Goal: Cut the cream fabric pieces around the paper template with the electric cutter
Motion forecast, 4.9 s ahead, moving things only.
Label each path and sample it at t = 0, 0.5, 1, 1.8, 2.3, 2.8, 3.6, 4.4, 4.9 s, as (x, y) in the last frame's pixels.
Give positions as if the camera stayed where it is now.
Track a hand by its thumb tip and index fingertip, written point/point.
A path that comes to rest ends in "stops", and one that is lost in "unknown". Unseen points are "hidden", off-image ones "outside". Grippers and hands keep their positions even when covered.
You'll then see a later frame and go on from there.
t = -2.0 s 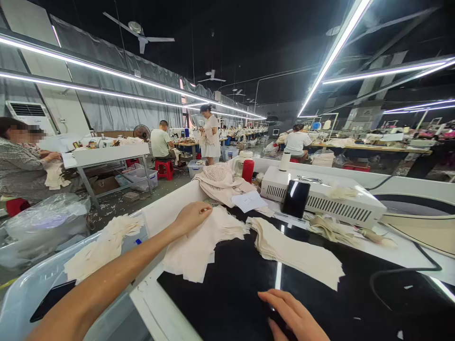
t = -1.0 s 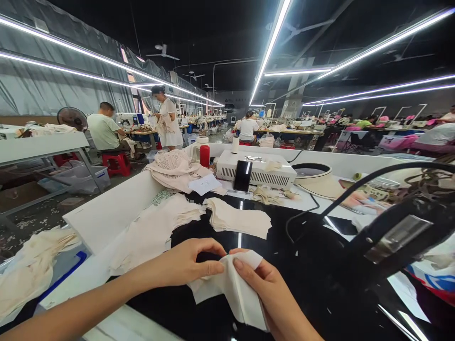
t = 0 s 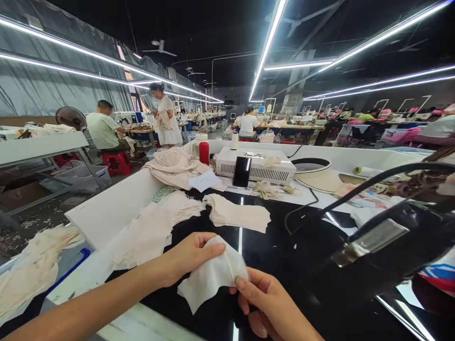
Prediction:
cream fabric piece with a seam: (215, 275) (215, 279) (225, 303) (218, 291) (242, 300) (256, 325) (259, 340) (254, 337) (252, 336)
black electric cutter: (384, 244) (384, 244) (384, 244) (384, 244) (384, 244) (370, 235) (357, 225) (352, 227) (339, 229)
left hand: (235, 248)/(222, 257) (229, 239)/(211, 256) (241, 273)/(212, 283) (197, 319)/(182, 322) (243, 302)/(244, 305) (264, 332)/(270, 339) (269, 301)/(263, 289) (262, 295)/(262, 292) (261, 295)/(262, 286)
right hand: (233, 272)/(230, 294) (233, 296)/(238, 311) (243, 260)/(242, 280) (245, 306)/(246, 304) unknown

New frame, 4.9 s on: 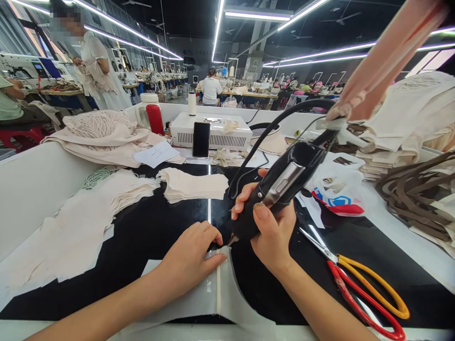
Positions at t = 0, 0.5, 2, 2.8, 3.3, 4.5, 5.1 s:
cream fabric piece with a seam: (210, 294) (219, 303) (200, 292) (198, 290) (198, 291) (198, 291) (178, 255)
black electric cutter: (281, 188) (281, 188) (279, 188) (281, 186) (280, 187) (273, 188) (338, 215)
left hand: (218, 256)/(219, 249) (234, 270)/(227, 276) (232, 278)/(231, 264) (232, 280)/(232, 265) (233, 278)/(232, 264) (231, 276)/(230, 266) (213, 260)/(222, 254)
right hand: (252, 202)/(258, 192) (248, 204)/(257, 193) (249, 205)/(255, 181) (250, 204)/(258, 180) (246, 204)/(254, 181) (240, 208)/(249, 183) (295, 240)/(292, 199)

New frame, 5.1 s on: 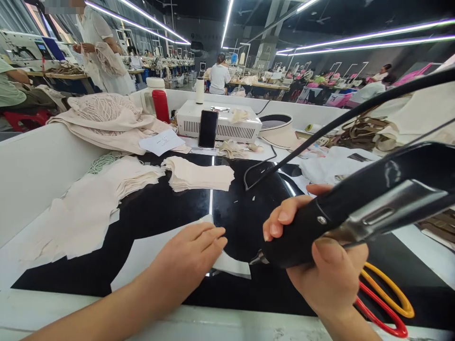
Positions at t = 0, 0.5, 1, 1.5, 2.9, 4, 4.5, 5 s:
black electric cutter: (366, 208) (371, 214) (372, 213) (366, 208) (370, 207) (379, 215) (340, 201) (325, 200)
left hand: (216, 248)/(225, 243) (242, 273)/(239, 281) (240, 269)/(236, 285) (239, 260)/(236, 273) (245, 266)/(246, 274) (217, 258)/(226, 266) (222, 260)/(229, 267) (222, 261)/(230, 268)
right hand: (313, 233)/(309, 190) (305, 244)/(308, 199) (306, 245)/(307, 200) (306, 241)/(305, 199) (308, 231)/(309, 199) (309, 244)/(310, 201) (293, 222)/(296, 187) (271, 221)/(280, 189)

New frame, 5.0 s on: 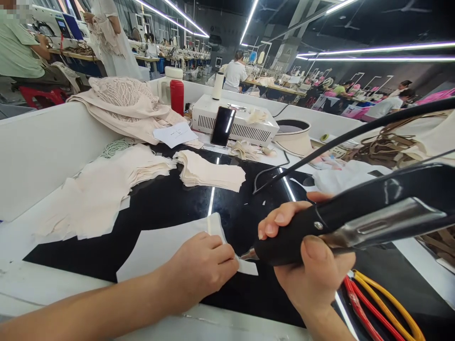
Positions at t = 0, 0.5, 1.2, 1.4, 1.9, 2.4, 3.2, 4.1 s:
cream fabric piece with a seam: (183, 239) (182, 240) (183, 240) (183, 240) (183, 239) (209, 246) (210, 271) (206, 271)
black electric cutter: (370, 216) (387, 227) (381, 242) (386, 244) (391, 247) (395, 214) (353, 204) (346, 198)
left hand: (226, 261)/(233, 268) (224, 259)/(234, 268) (228, 260)/(233, 268) (225, 260)/(232, 268) (226, 261)/(232, 269) (208, 246)/(215, 253) (229, 265)/(238, 244) (224, 265)/(224, 248)
right hand: (301, 230)/(310, 197) (330, 240)/(334, 205) (320, 256)/(325, 212) (343, 260)/(338, 214) (340, 255)/(340, 215) (335, 220)/(341, 193) (311, 217)/(307, 204) (299, 206)/(303, 196)

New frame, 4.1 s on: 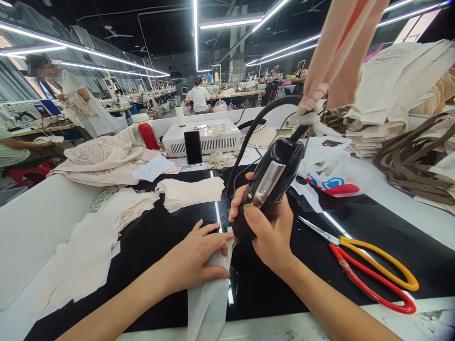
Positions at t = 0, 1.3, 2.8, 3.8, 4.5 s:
black electric cutter: (270, 185) (267, 200) (286, 213) (249, 176) (242, 176)
left hand: (228, 279)/(223, 262) (231, 288)/(232, 260) (210, 243)/(222, 244) (207, 253)/(220, 250) (208, 256)/(221, 253)
right hand: (240, 203)/(247, 193) (236, 227)/(241, 210) (250, 237)/(257, 208) (224, 193)/(237, 174) (215, 193)/(227, 177)

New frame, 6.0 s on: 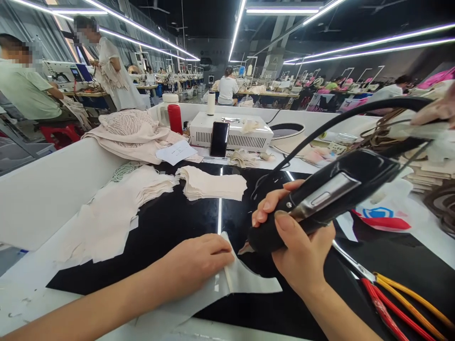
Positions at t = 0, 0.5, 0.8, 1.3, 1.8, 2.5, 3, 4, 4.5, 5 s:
cream fabric piece with a seam: (217, 282) (216, 284) (216, 284) (221, 276) (202, 257) (200, 258) (201, 259) (221, 271) (236, 254) (212, 241)
black electric cutter: (327, 197) (319, 200) (330, 209) (396, 235) (397, 240) (384, 229) (372, 224) (347, 203) (322, 210) (322, 210)
left hand: (216, 258)/(233, 263) (221, 262)/(234, 265) (221, 261)/(235, 266) (224, 266)/(246, 268) (217, 275)/(242, 276) (222, 278)/(241, 282) (229, 280)/(245, 285) (230, 269)/(237, 273) (242, 241)/(236, 239) (210, 211)/(210, 199)
right hand: (271, 208)/(286, 190) (267, 210)/(281, 193) (272, 218)/(287, 199) (327, 240)/(338, 216) (321, 247)/(336, 221) (314, 241)/(325, 216) (299, 233)/(313, 212) (289, 220)/(313, 195) (259, 265)/(265, 251) unknown

